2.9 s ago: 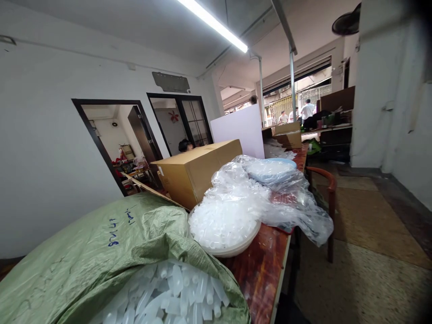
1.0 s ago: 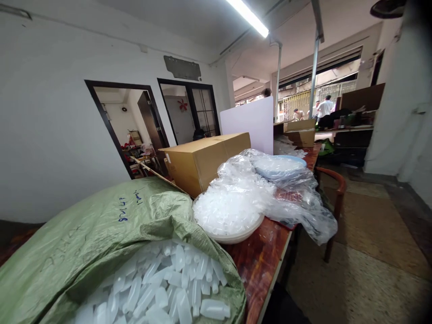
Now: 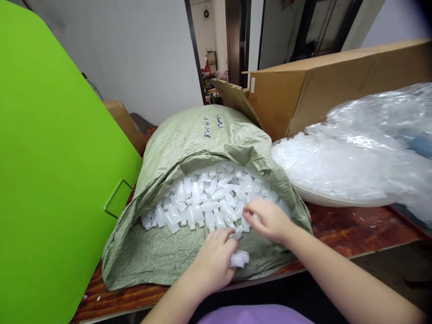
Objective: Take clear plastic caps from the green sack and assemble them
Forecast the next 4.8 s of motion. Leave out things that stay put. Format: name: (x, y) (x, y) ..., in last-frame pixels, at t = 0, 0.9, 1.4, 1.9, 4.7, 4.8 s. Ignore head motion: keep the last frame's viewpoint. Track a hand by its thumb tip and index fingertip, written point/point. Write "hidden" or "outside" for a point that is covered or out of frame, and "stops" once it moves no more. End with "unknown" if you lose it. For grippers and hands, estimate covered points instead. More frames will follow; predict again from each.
bunch of clear plastic caps: (239, 258) (232, 251) (225, 252) (230, 251) hidden hidden
left hand: (232, 262)/(238, 250) (228, 265)/(234, 252) (219, 263)/(229, 252) (245, 271)/(235, 255) unknown
right hand: (243, 214)/(245, 215) (326, 140)/(358, 138) unknown

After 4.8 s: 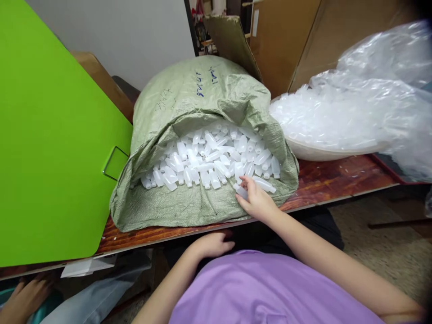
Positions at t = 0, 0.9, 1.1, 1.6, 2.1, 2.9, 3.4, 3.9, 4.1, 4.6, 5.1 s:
green woven sack: (201, 144) (192, 152) (190, 151) (172, 152) (181, 157) (194, 145) stops
clear plastic cap: hidden hidden hidden hidden hidden hidden (219, 184) (217, 205) (218, 208) (224, 205) (219, 202)
left hand: (238, 245)/(237, 237) (257, 191)/(257, 167) (247, 186)/(242, 161) (220, 173)/(200, 153) (206, 163)/(191, 142) (225, 199)/(226, 182) (222, 190)/(222, 171) (218, 187)/(217, 201) (219, 191)/(215, 212) (219, 188)/(221, 207) (214, 189)/(220, 204)
right hand: (239, 195)/(240, 179) (271, 167)/(276, 165) (272, 152)/(268, 154) (238, 91)/(238, 100) (287, 153)/(327, 126) (250, 165)/(251, 156) (246, 167)/(245, 162) (230, 212)/(219, 207) (232, 221)/(223, 219) (229, 200)/(236, 210) (232, 203)/(228, 197)

